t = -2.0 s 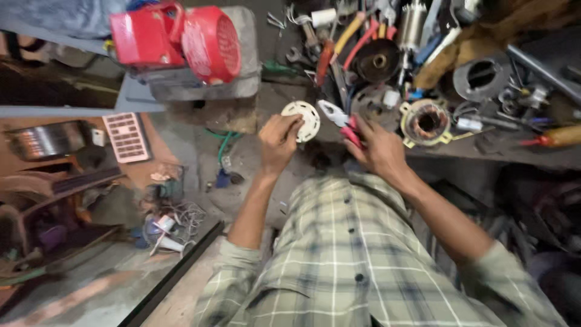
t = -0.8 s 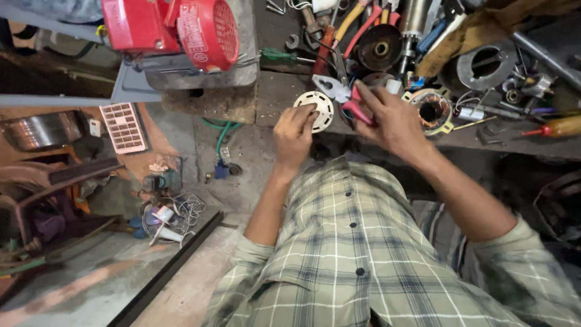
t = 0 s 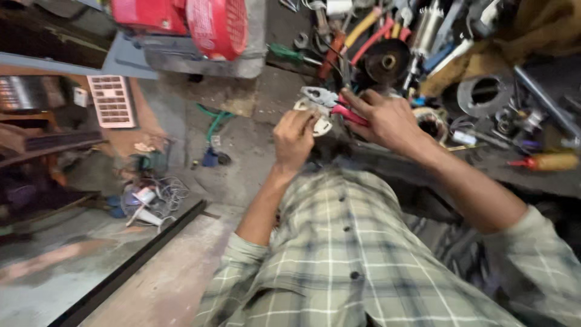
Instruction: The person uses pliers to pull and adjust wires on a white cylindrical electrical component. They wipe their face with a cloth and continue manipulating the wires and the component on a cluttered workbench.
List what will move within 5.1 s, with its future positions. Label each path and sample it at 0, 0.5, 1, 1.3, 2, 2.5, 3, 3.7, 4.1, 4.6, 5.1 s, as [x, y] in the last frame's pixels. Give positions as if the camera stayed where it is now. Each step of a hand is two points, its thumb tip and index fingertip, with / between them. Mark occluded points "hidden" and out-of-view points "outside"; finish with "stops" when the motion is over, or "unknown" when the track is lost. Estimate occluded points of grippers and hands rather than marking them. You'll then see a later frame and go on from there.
white cylindrical motor: [313, 116] [314, 116] [314, 116] [313, 116] [312, 114] [311, 94] [314, 86] [309, 113] [309, 114] [309, 111] [323, 102]
red-handled pliers: [338, 104] [336, 106] [351, 92] [354, 129] [366, 138] [354, 142] [357, 128] [362, 131] [369, 143] [361, 131] [360, 162]
left hand: [313, 118]/[311, 112] [319, 115]/[313, 114] [317, 120]/[315, 114] [316, 122]/[318, 112] [311, 117]/[313, 110] [307, 98]/[308, 91] [315, 86]/[309, 79] [311, 116]/[311, 109] [312, 118]/[311, 112] [310, 115]/[309, 109] [323, 106]/[323, 98]
right hand: [345, 124]/[342, 87] [346, 125]/[346, 89] [354, 118]/[361, 80] [352, 149]/[366, 116] [355, 151]/[373, 120] [350, 157]/[366, 127] [350, 145]/[369, 116] [352, 148]/[374, 117] [347, 147]/[364, 116] [352, 151]/[369, 121] [347, 163]/[368, 139]

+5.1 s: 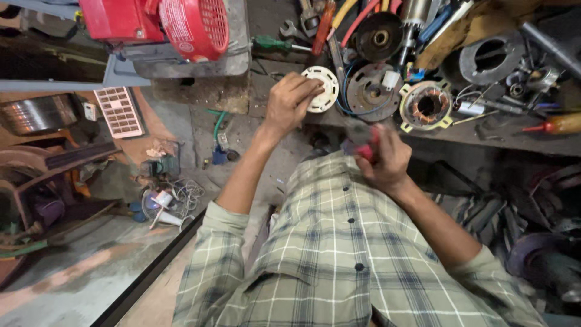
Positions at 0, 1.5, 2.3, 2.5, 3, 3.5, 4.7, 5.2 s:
white cylindrical motor: [319, 89] [316, 87] [312, 86] [311, 86] [312, 87] [313, 87] [310, 85] [306, 104]
red-handled pliers: [364, 146] [362, 124] [345, 113] [371, 107] [356, 123] [379, 128] [349, 121] [369, 117]
left hand: [319, 93]/[318, 84] [321, 86]/[309, 87] [312, 87]/[307, 84] [315, 83]/[303, 86] [312, 88]/[312, 78] [313, 87]/[312, 80] [314, 81]/[309, 78] [271, 96]/[276, 93]
right hand: [352, 149]/[370, 121] [355, 137]/[377, 110] [351, 127]/[369, 101] [359, 124]/[379, 96] [349, 139]/[368, 110] [348, 132]/[373, 103] [342, 138]/[359, 111] [354, 132]/[375, 106]

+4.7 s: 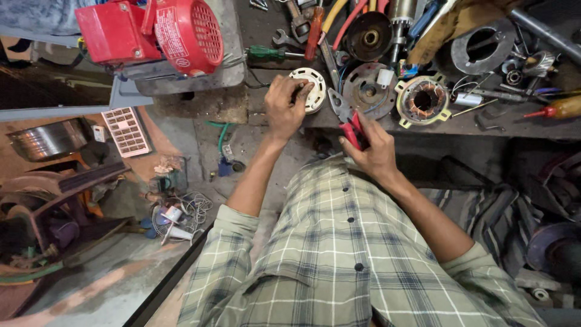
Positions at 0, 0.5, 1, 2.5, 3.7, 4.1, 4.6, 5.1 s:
white cylindrical motor: [307, 90] [305, 109] [305, 108] [305, 112] [309, 109] stops
red-handled pliers: [349, 123] [368, 116] [352, 126] [362, 121] [340, 114] [339, 111] [351, 100] [354, 116]
left hand: [310, 86]/[305, 83] [269, 104]/[275, 100] [283, 129]/[282, 125] [289, 129]/[286, 128] [297, 123]/[303, 135] [297, 128]/[296, 139] [296, 124]/[300, 135] [294, 138]/[291, 141]
right hand: [343, 140]/[358, 112] [354, 133]/[373, 105] [331, 137]/[344, 102] [359, 135]/[362, 116] [344, 137]/[353, 103] [346, 123]/[351, 99] [348, 125]/[358, 91] [350, 137]/[362, 107]

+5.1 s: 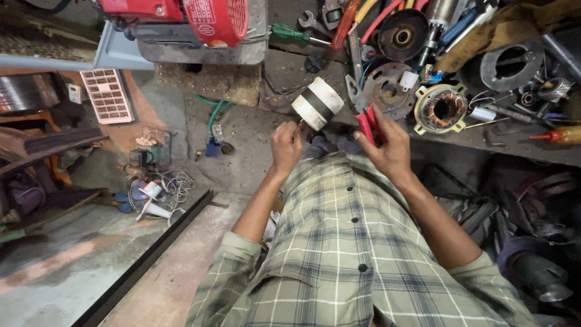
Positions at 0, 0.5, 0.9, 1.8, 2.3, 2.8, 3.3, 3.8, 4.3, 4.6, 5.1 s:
white cylindrical motor: [318, 104] [313, 99] [318, 95] [313, 96] [312, 95] [306, 87] [308, 86] [312, 81] [294, 78] stops
red-handled pliers: [363, 114] [360, 117] [366, 120] [361, 113] [359, 116] [354, 101] [334, 111] [362, 103] [379, 111] [374, 111] [378, 107]
left hand: [297, 128]/[295, 131] [304, 128]/[294, 116] [329, 115]/[293, 86] [288, 108]/[290, 109] [286, 110]/[287, 112] [285, 106]/[289, 118] [285, 103]/[289, 116] [291, 101]/[291, 110] [291, 79]/[280, 77] [292, 76]/[280, 72] [292, 75]/[276, 72]
right hand: [356, 135]/[373, 106] [353, 137]/[370, 112] [357, 140]/[376, 113] [356, 131]/[375, 103] [345, 130]/[366, 101] [348, 124]/[369, 93] [329, 125]/[342, 93] [361, 124]/[369, 102] [376, 129]/[380, 111] [372, 132]/[376, 113] [377, 128]/[381, 109]

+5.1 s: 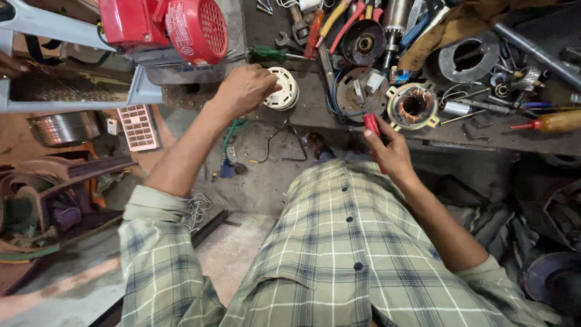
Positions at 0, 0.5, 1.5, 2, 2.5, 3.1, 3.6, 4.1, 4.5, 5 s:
white cylindrical motor: [280, 89] [276, 89] [275, 85] [273, 84] [274, 83] [273, 84] [279, 82] [288, 81] stops
red-handled pliers: [367, 114] [369, 115] [366, 121] [364, 119] [365, 124] [365, 124] [331, 86] [313, 84] [324, 39] [343, 85]
left hand: [279, 89]/[265, 88] [260, 93]/[266, 87] [264, 85]/[260, 80] [259, 83]/[259, 79] [270, 80]/[250, 82] [260, 83]/[258, 78] [279, 80]/[276, 70] [290, 82]/[287, 72] [290, 80]/[288, 69] [290, 77]/[283, 75]
right hand: [367, 134]/[371, 116] [372, 134]/[371, 116] [369, 142]/[373, 122] [367, 140]/[371, 119] [368, 144]/[372, 123] [368, 146]/[371, 125] [334, 110]/[339, 82] [318, 98]/[313, 74] [333, 68]/[332, 42] [346, 107]/[350, 80]

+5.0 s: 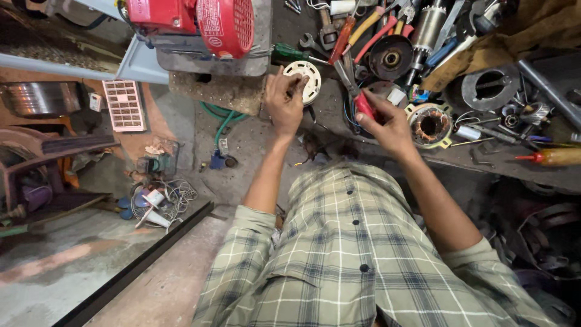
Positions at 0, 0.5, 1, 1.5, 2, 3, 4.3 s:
red-handled pliers: [357, 94] [347, 85] [338, 76] [365, 102] [342, 107] [361, 82] [357, 90]
left hand: [306, 79]/[299, 76] [307, 80]/[303, 73] [309, 81]/[309, 70] [306, 79]/[302, 76] [310, 77]/[301, 73] [305, 74]/[300, 69] [310, 94]/[312, 85]
right hand: [357, 117]/[363, 90] [347, 107]/[354, 75] [349, 97]/[342, 70] [367, 122]/[371, 97] [349, 121]/[346, 90] [360, 98]/[357, 84] [361, 111]/[361, 78]

